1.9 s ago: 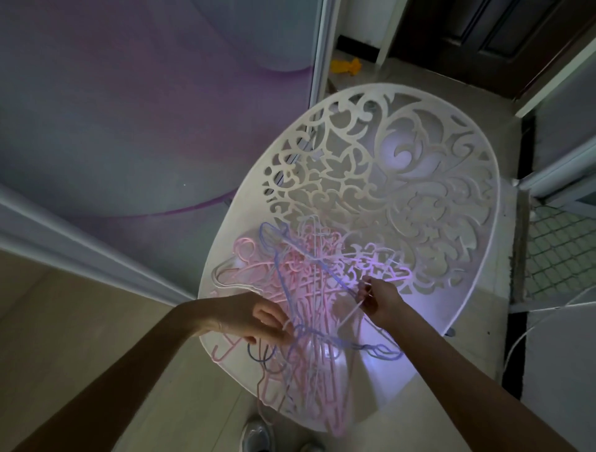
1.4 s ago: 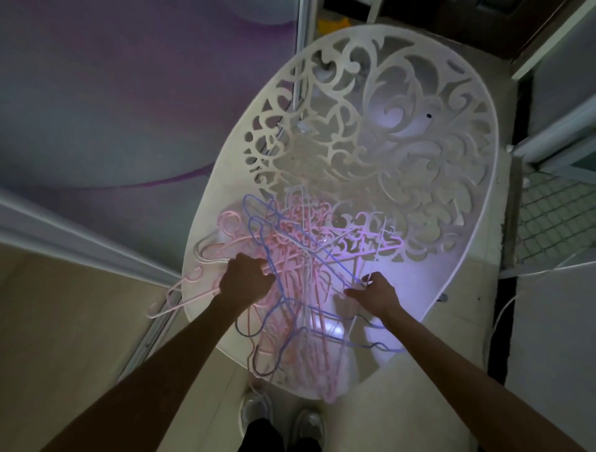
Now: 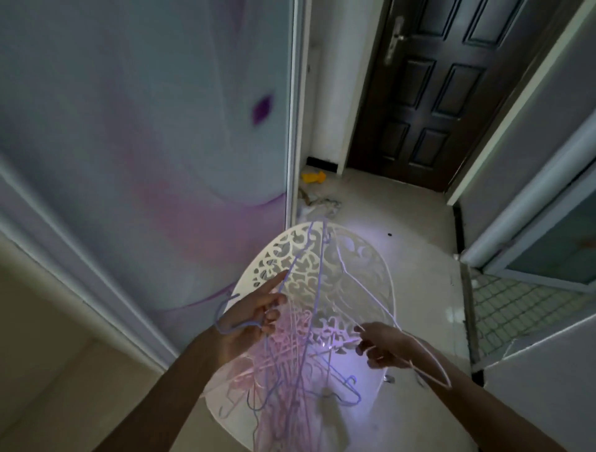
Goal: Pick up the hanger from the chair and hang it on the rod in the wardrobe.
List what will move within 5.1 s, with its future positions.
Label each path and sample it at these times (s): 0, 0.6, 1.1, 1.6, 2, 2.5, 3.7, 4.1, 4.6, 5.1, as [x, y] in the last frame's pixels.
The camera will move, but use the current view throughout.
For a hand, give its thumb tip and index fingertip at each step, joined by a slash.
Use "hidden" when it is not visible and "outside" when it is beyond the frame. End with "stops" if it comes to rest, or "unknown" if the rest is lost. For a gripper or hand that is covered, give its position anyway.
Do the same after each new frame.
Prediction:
blue wire hanger: [293, 322] [216, 302] outside outside hidden hidden hidden hidden hidden hidden
white wire hanger: [371, 312] [356, 271] [347, 318] outside outside hidden hidden outside hidden outside
left hand: [280, 295]/[288, 268] [210, 266]/[233, 236] [36, 352]/[22, 372] unknown
right hand: [356, 328]/[351, 333] [309, 284]/[309, 300] [290, 337]/[281, 338] outside outside unknown

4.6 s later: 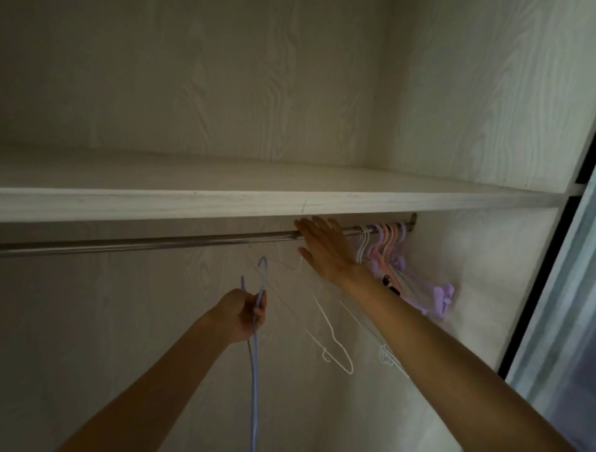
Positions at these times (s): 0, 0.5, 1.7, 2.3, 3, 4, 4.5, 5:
blue wire hanger: [253, 345] [254, 347] [328, 307] [318, 308] [348, 313] [349, 324] hidden hidden
white wire hanger: [312, 315] [363, 314] [364, 322] [364, 322] [364, 322] [364, 322] hidden hidden
left hand: [256, 305]/[265, 296] [259, 307]/[266, 299] [262, 264]/[264, 221] [265, 273]/[264, 222] [265, 279]/[263, 223] outside outside outside
right hand: [300, 244]/[299, 216] [349, 243]/[343, 220] [316, 277]/[315, 295] [302, 250]/[309, 217] [337, 251]/[335, 217] outside outside outside

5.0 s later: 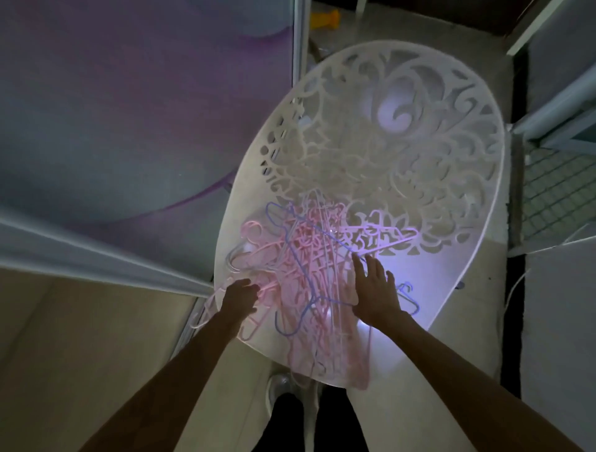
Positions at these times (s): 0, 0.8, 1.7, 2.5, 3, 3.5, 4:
blue wire hanger: [331, 268] [347, 255] [299, 267] [234, 322] [254, 290] [272, 302] [249, 287]
white wire hanger: [303, 266] [303, 266] hidden [313, 278] [322, 277] [332, 263] [344, 265]
white wire hanger: [305, 268] [305, 268] hidden [311, 281] [319, 280] [328, 266] [341, 268]
left hand: [246, 286]/[258, 290] [289, 286]/[285, 296] [293, 219]/[278, 196] [221, 283]/[228, 278] [245, 267]/[248, 256] [250, 271]/[264, 264] [224, 271]/[236, 259]
right hand: [351, 304]/[359, 251] [372, 295]/[382, 241] [304, 306]/[331, 256] [308, 291]/[312, 294] [328, 272]/[329, 265] [346, 296]/[375, 284] [338, 277]/[336, 277]

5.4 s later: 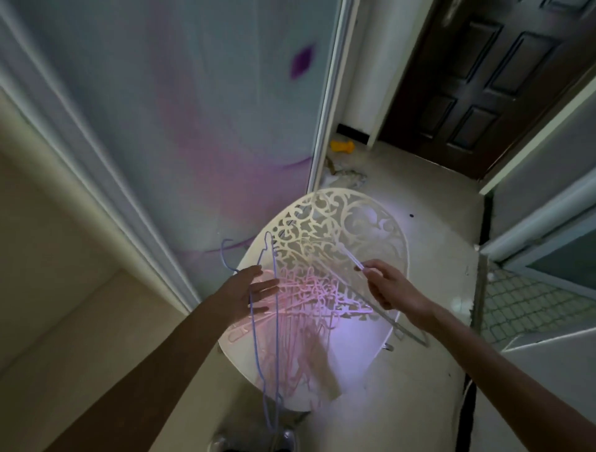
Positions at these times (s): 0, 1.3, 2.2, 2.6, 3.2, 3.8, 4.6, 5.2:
blue wire hanger: [265, 326] hidden hidden hidden hidden outside outside outside
white wire hanger: [349, 270] hidden hidden hidden hidden outside hidden hidden
white wire hanger: [346, 273] hidden hidden hidden hidden outside hidden hidden
right hand: [366, 267]/[356, 271] outside unknown

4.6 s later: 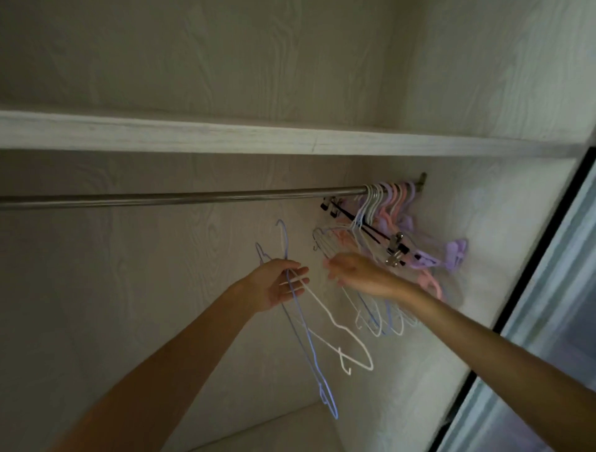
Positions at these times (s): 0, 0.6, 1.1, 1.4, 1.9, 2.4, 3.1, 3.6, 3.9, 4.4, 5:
blue wire hanger: [298, 322] [305, 313] [286, 298] [268, 303] [256, 313] [266, 309] [351, 279] [337, 277] [338, 276] [353, 269] [345, 264]
white wire hanger: [319, 317] [369, 289] [368, 270] [366, 276] [340, 267] [364, 275] stops
left hand: [302, 268]/[302, 269] [316, 260]/[319, 261] [290, 248]/[296, 248] [271, 247]/[270, 247] [270, 261]/[272, 260] [280, 259]/[280, 263] [274, 212]/[276, 169] [271, 232]/[268, 180] [263, 231]/[269, 181] [261, 228]/[271, 181] [309, 287]/[316, 261]
right hand: [323, 262]/[323, 271] [353, 255]/[359, 276] [365, 238]/[371, 259] [360, 255]/[362, 261] [340, 207]/[336, 183] [343, 213]/[343, 207] [343, 236]/[339, 242] [332, 249]/[335, 252] [326, 215]/[323, 189] [358, 215]/[353, 190] [383, 303]/[374, 304]

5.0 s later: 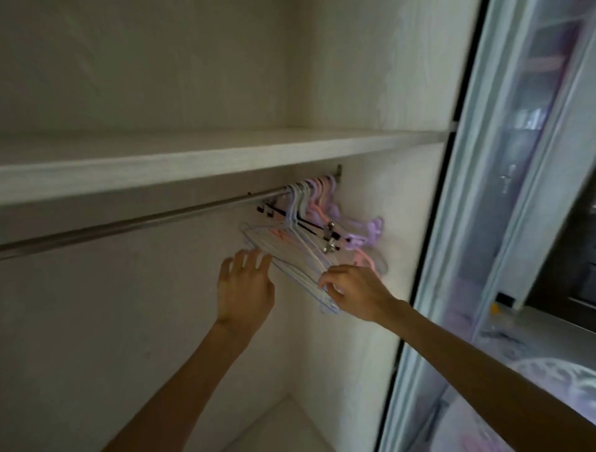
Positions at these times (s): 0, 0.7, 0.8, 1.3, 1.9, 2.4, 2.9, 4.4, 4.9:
left hand: [261, 291]/[263, 265] outside outside outside outside outside outside outside [583, 441]/[534, 405]
right hand: [330, 287]/[323, 290] outside outside outside outside outside outside outside outside

